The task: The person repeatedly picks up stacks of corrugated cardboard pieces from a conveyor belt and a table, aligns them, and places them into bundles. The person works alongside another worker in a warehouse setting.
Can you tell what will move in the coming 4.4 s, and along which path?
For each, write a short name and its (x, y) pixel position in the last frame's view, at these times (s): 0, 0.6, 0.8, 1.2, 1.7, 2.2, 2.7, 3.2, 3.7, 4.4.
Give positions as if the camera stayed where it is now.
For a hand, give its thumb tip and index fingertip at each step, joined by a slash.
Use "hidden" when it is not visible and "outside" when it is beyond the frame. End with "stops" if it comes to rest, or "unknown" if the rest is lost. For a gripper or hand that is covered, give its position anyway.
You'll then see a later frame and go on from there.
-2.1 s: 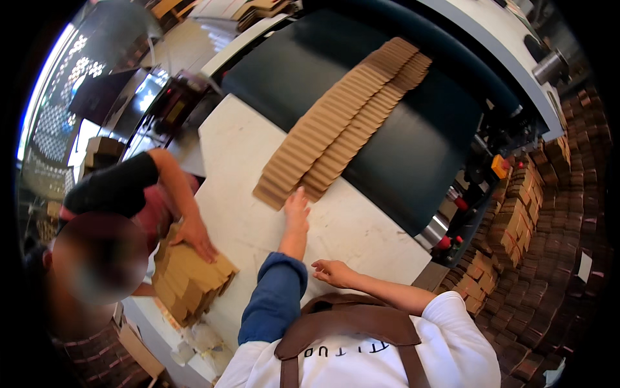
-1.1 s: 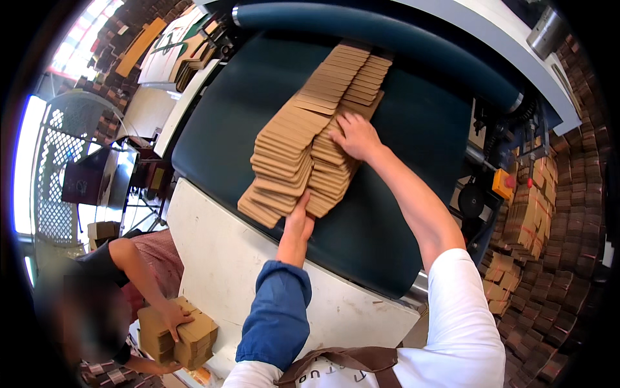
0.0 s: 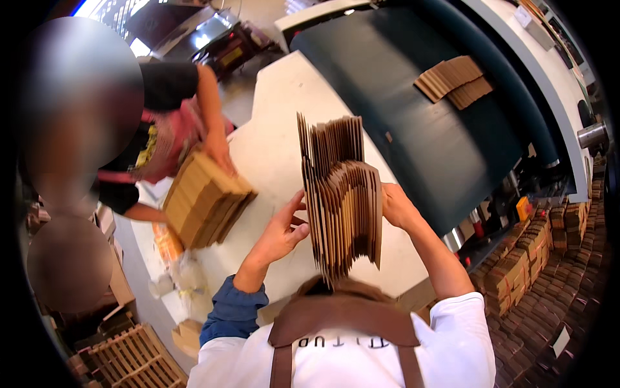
stack of brown cardboard blanks: (339, 199) (311, 232) (306, 233) (313, 232) (303, 226) (304, 225) (288, 224) (283, 219) (291, 227) (319, 216)
left hand: (310, 226)/(302, 191) (285, 250)/(277, 198) (286, 198)/(309, 182) (268, 191)/(283, 179) (269, 232)/(267, 211) (309, 235)/(299, 216) (334, 184)/(335, 169) (354, 147)/(364, 147) (334, 143)/(347, 139) (293, 240)/(288, 229)
right hand: (371, 176)/(364, 194) (325, 244)/(340, 221) (327, 248)/(339, 225) (338, 244)/(346, 227) (328, 218)/(315, 219) (340, 221)/(355, 208) (321, 236)/(335, 209) (319, 243)/(338, 218) (326, 243)/(341, 222) (358, 204)/(354, 217)

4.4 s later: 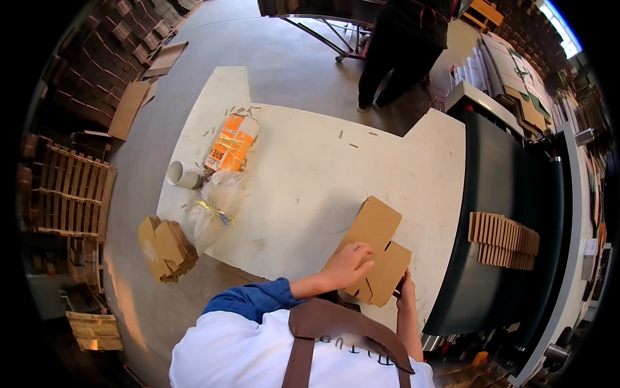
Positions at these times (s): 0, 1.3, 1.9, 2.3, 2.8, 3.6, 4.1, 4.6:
stack of brown cardboard blanks: (373, 252) (262, 152) (299, 155) stops
left hand: (371, 263)/(371, 251) (201, 145)/(198, 135) (358, 253)/(362, 245) (401, 266)/(400, 260) (425, 253)/(425, 248) (429, 249)/(428, 245) (432, 229)/(427, 228) (454, 224)/(450, 222)
right hand: (408, 269)/(394, 274) (269, 178)/(274, 180) (396, 277)/(411, 272) (398, 289)/(414, 285) (401, 290)/(416, 286) (403, 289)/(419, 285) (407, 291)/(422, 286) (425, 294)/(438, 288)

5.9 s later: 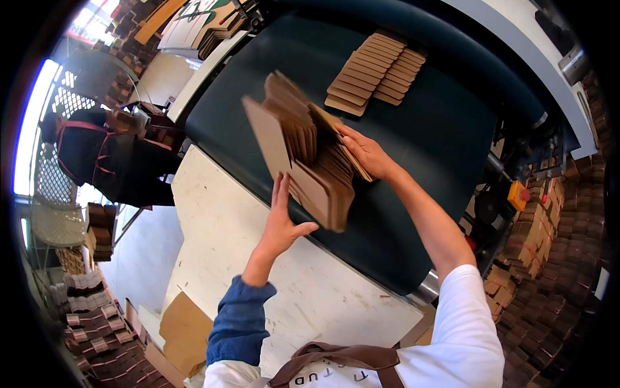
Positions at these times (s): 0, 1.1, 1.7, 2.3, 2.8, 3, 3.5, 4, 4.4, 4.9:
stack of brown cardboard blanks: (305, 150) (257, 338) (259, 336) (261, 335) (256, 330) (264, 326) (261, 329) (255, 314) stops
left hand: (320, 227)/(283, 174) (236, 357)/(222, 331) (199, 322)/(209, 311) (241, 352)/(233, 334) (254, 351)/(238, 341) (268, 343)/(251, 335) (274, 342)/(263, 330) (280, 249)/(290, 243) (258, 254)/(263, 247) (252, 256)/(260, 248)
right hand: (344, 140)/(337, 127) (261, 360)/(273, 328) (266, 363)/(275, 334) (257, 353)/(269, 327) (282, 327)/(282, 323) (287, 318)/(297, 302) (282, 330)/(289, 304) (294, 327)/(296, 308) (279, 305)/(286, 286) (296, 333)/(299, 312)

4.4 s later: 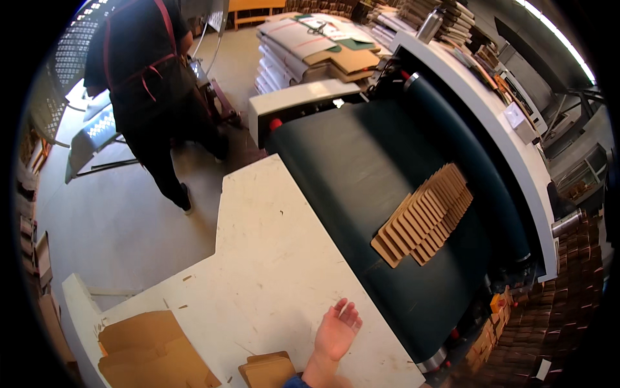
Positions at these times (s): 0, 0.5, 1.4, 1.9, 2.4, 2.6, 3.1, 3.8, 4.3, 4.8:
stack of brown cardboard blanks: (269, 372) (268, 370) outside outside (251, 359) (214, 352) (155, 356) (168, 353) stops
left hand: (331, 309)/(344, 303) (347, 311)/(359, 303) outside outside outside/(220, 367) outside/(186, 362) outside/(115, 385) outside outside (327, 348)/(315, 333)
right hand: (310, 362)/(316, 345) outside/(335, 370) outside outside outside/(260, 362) (213, 375)/(220, 352) (166, 365)/(175, 342) (227, 381)/(233, 366) (343, 385)/(354, 371) (367, 387)/(378, 373)

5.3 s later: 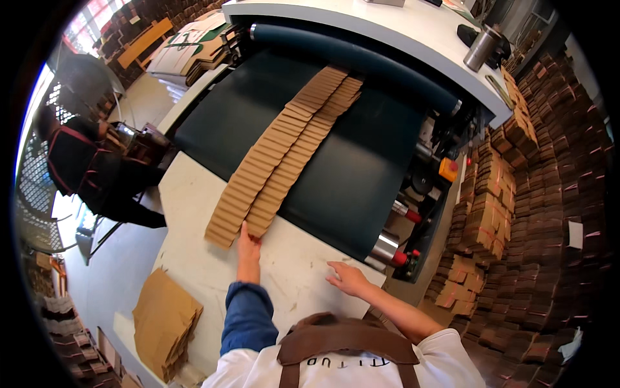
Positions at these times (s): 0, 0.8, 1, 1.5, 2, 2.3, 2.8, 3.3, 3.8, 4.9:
stack of brown cardboard blanks: (271, 170) (296, 141) (270, 166) (284, 150) (271, 319) (265, 331) (256, 319) (247, 321) (254, 313) (260, 320)
cardboard bundle tied with pink straps: hidden hidden hidden hidden hidden hidden hidden hidden (76, 306) (153, 331)
left hand: (245, 222)/(249, 222) (299, 165)/(291, 162) (255, 225)/(250, 218) (284, 199)/(260, 162) (254, 321)/(250, 308) (261, 335)/(244, 312) (246, 300)/(258, 289) (243, 323)/(230, 305) (275, 303)/(257, 291) (108, 321)/(112, 317)
right hand: (328, 278)/(330, 262) (318, 125)/(328, 115) (295, 179)/(300, 164) (308, 151)/(301, 147) (282, 286)/(288, 287) (285, 318)/(288, 297) (291, 315)/(295, 295) (282, 307)/(279, 301) (282, 297)/(287, 271) (153, 279)/(164, 272)

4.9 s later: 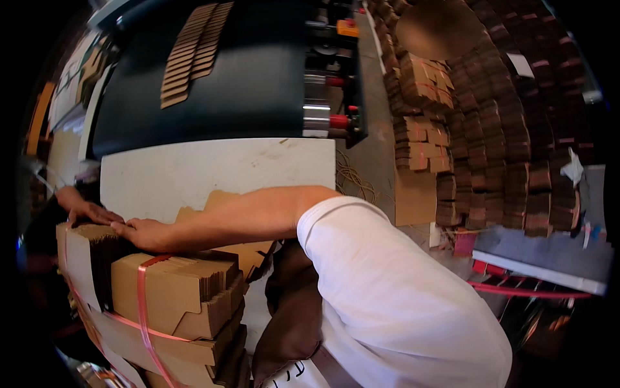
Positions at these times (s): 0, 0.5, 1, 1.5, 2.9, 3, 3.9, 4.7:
cardboard bundle tied with pink straps: (150, 310) (178, 270) (478, 143) (478, 194) (437, 199) stops
left hand: (122, 340)/(124, 334) (85, 281)/(90, 269) (377, 93)/(359, 96) (431, 145)/(420, 147) (408, 174)/(403, 174) (408, 176)/(402, 174) (381, 186)/(369, 185) (408, 147)/(399, 148)
right hand: (114, 226)/(128, 228) (309, 113)/(234, 131) (496, 143)/(481, 131) (474, 239)/(467, 232) (437, 227)/(432, 230) (436, 228)/(430, 231) (425, 272)/(416, 277) (419, 167)/(416, 176)

